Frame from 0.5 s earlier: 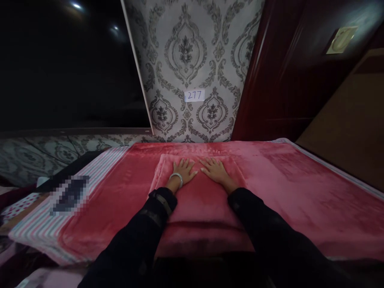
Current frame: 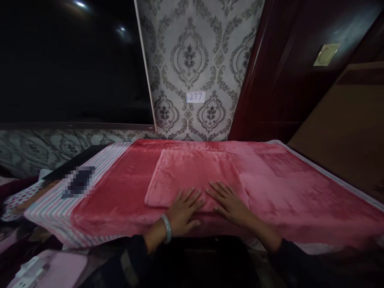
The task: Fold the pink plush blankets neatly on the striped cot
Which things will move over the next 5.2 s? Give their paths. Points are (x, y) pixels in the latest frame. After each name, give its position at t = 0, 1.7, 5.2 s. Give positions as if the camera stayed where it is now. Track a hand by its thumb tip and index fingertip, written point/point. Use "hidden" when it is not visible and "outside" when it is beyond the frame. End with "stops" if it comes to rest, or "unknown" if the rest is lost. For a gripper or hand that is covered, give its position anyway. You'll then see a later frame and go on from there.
folded pink plush blanket: (196, 178) (223, 204) hidden
left hand: (201, 222)/(206, 200) (180, 210)/(171, 197) unknown

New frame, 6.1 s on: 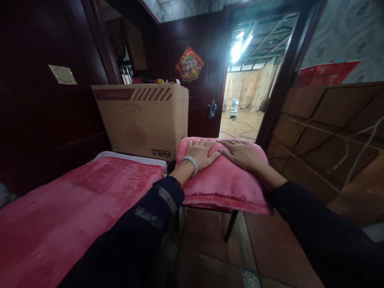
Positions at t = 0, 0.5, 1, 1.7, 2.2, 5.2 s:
left hand: (220, 153)/(214, 143) (220, 154)/(212, 139) (214, 156)/(206, 141) (189, 173)/(189, 156) outside/(82, 273) unknown
right hand: (218, 150)/(216, 141) (223, 139)/(220, 134) (226, 147)/(224, 142) (246, 151)/(246, 142) (188, 254)/(173, 244) unknown

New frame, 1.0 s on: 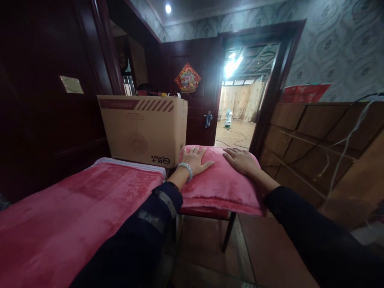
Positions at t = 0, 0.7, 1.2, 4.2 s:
left hand: (213, 161)/(205, 148) (191, 177)/(191, 161) outside/(86, 277) unknown
right hand: (223, 153)/(222, 149) (242, 157)/(241, 149) (192, 251)/(178, 242) unknown

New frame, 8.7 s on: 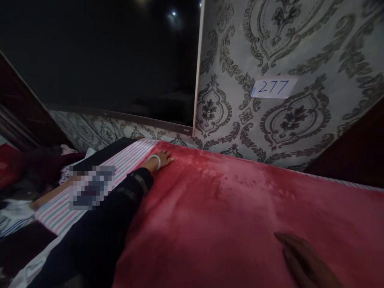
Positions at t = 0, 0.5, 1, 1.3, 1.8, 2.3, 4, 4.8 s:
large unfolded pink plush blanket: (252, 220) (252, 220) (260, 224) (258, 210) (263, 213) (272, 214) (223, 193) (221, 188)
left hand: (174, 158)/(171, 153) (158, 225)/(161, 203) (95, 241)/(100, 222) (106, 237)/(113, 217) (107, 236)/(111, 215) (116, 234)/(113, 214) (229, 229)/(224, 206) (223, 229)/(221, 208)
right hand: (286, 251)/(275, 238) (285, 248)/(273, 233) (272, 262)/(269, 242) (259, 262)/(261, 269) (281, 272)/(272, 266) outside unknown

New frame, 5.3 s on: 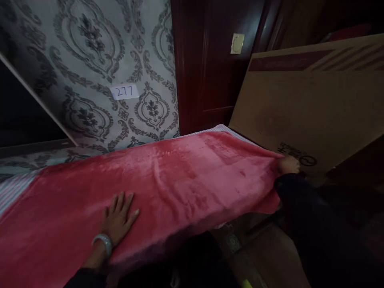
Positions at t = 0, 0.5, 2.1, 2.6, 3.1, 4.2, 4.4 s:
large unfolded pink plush blanket: (156, 192) (158, 191) (173, 182) (171, 184) (170, 186) (168, 183) (164, 180)
left hand: (135, 209)/(131, 195) (133, 214)/(130, 199) (176, 170)/(175, 158) (178, 168)/(175, 159) (179, 168)/(176, 158) (186, 173)/(186, 162) (186, 172)/(186, 161)
right hand: (275, 155)/(277, 156) (273, 158)/(274, 157) (221, 130)/(221, 127) unknown

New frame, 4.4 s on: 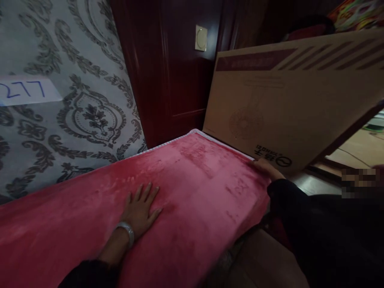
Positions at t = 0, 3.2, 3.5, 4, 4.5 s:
large unfolded pink plush blanket: (129, 220) outside outside (111, 284) (111, 276)
right hand: (246, 160)/(249, 165) (167, 257)/(160, 234) (166, 257)/(158, 234) (166, 256)/(158, 234) (165, 256)/(156, 236)

